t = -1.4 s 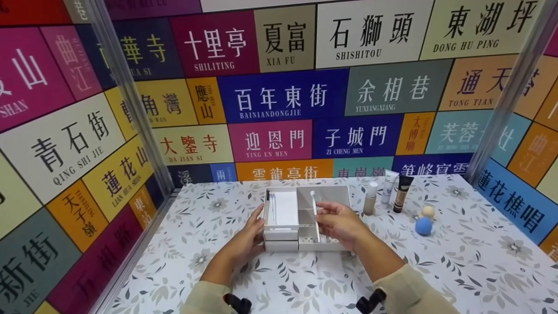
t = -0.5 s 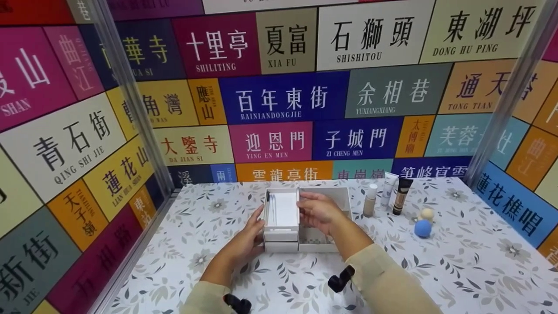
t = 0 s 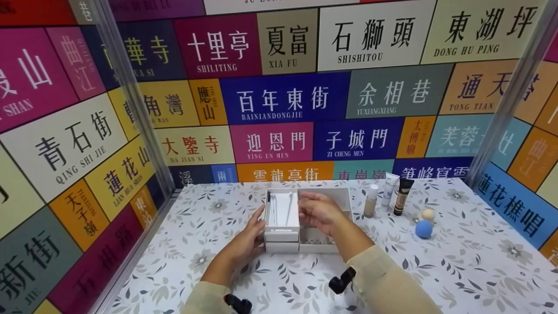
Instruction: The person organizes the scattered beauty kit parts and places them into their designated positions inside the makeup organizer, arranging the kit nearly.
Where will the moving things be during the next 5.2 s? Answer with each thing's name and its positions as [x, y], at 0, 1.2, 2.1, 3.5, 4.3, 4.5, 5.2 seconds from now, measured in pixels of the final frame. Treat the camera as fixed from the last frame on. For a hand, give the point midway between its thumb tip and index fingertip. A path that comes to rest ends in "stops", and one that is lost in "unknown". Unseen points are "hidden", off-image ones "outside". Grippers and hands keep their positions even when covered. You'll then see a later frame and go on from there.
blue makeup sponge: [424, 229] [424, 229] hidden [424, 229] [418, 224] [410, 220] [384, 214]
right hand: [304, 194] [341, 197] [399, 203] [434, 219] [427, 216] [419, 212] [392, 206]

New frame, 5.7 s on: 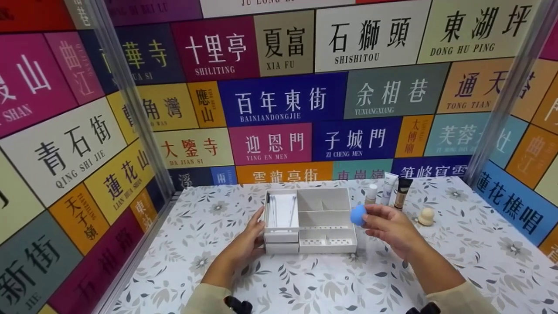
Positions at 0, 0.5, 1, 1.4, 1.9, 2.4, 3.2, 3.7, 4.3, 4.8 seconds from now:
blue makeup sponge: [358, 215] [325, 219] [321, 222] [321, 229] [321, 234] [312, 240] stops
right hand: [367, 208] [334, 212] [329, 214] [329, 222] [328, 227] [329, 227] [337, 217] [362, 199] [394, 189] [428, 196]

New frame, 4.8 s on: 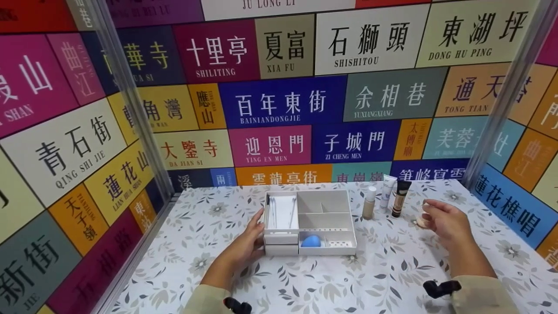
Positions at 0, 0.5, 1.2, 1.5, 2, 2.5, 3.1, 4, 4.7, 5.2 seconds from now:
beige makeup sponge: [424, 220] [425, 219] [423, 218] [417, 214] [401, 208] [382, 206] [354, 209] [342, 228] [341, 235] [341, 238]
right hand: [427, 199] [435, 208] [432, 212] [426, 207] [408, 200] [389, 198] [361, 202] [350, 224] [349, 231] [348, 232]

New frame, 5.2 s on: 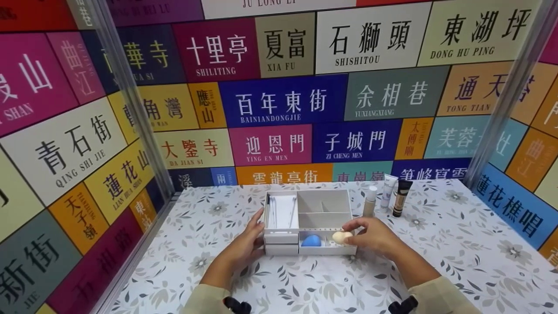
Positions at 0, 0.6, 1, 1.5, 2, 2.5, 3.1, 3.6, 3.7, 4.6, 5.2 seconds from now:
black and tan cosmetic tube: [400, 199] [400, 199] [400, 199] [400, 199] [400, 199] [400, 198] [402, 199] [399, 201] [396, 202] [360, 195] [327, 189]
right hand: [349, 232] [351, 228] [358, 218] [390, 197] [417, 187] [412, 184] [411, 185] [407, 187] [405, 187] [369, 179] [335, 175]

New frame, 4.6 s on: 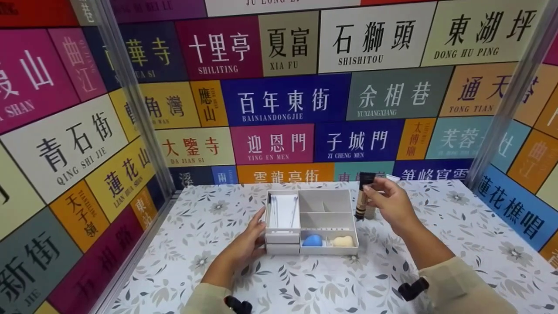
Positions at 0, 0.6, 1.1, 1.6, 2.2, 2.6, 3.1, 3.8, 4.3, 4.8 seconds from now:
black and tan cosmetic tube: [364, 196] [330, 189] [310, 194] [305, 199] stops
right hand: [371, 179] [337, 175] [316, 182] [310, 193] [316, 192] [333, 192] [350, 195] [380, 197] [394, 192] [402, 183]

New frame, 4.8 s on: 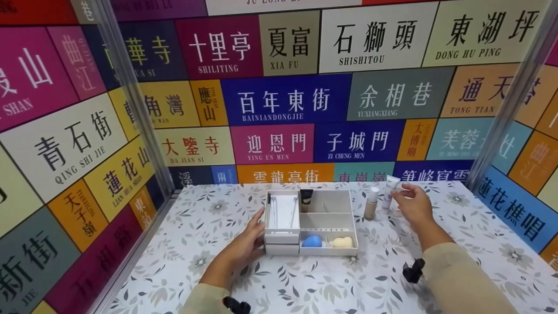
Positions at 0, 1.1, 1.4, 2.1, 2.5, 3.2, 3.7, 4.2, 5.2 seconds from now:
white cosmetic tube: [390, 192] [392, 194] [391, 196] [375, 192] [357, 191] [327, 185] [319, 196] stops
right hand: [402, 184] [402, 181] [401, 183] [385, 178] [367, 176] [337, 173] [327, 185] [325, 189] [365, 187]

